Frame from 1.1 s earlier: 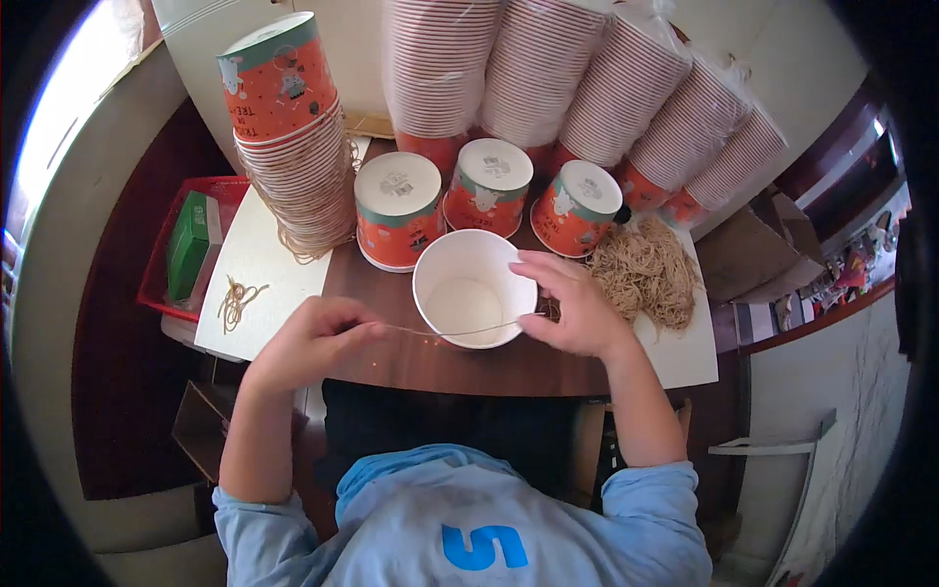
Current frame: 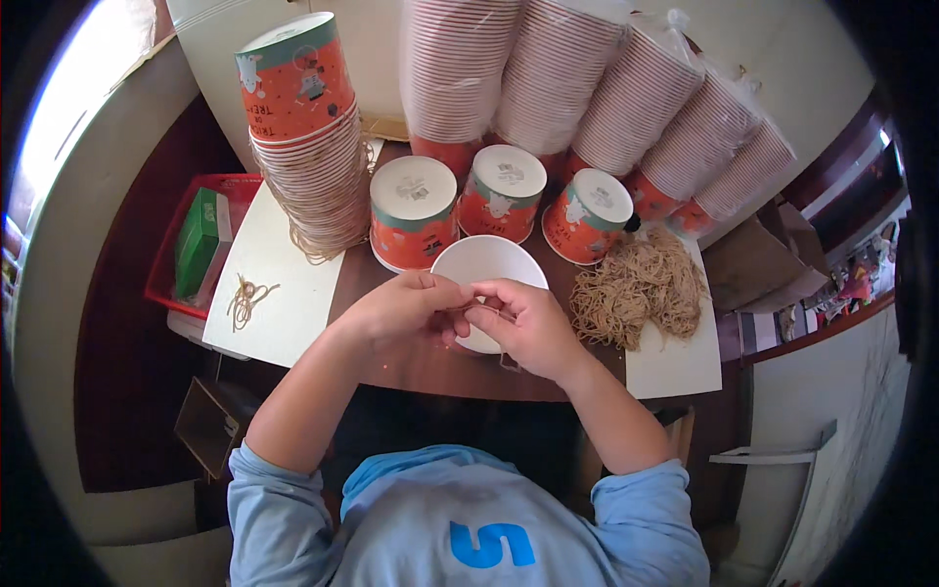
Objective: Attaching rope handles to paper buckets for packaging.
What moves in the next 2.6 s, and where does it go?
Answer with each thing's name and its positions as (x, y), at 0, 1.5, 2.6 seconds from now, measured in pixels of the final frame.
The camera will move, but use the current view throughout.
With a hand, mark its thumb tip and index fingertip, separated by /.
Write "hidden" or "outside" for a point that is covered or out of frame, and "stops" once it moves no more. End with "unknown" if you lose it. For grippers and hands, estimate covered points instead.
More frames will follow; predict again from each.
tan rope handle: (491, 311) (478, 347) (451, 315)
left hand: (470, 289)/(476, 309) (467, 341)/(471, 355) (433, 330)/(426, 305)
right hand: (471, 312)/(463, 292) (488, 347)/(487, 341) (454, 314)/(454, 311)

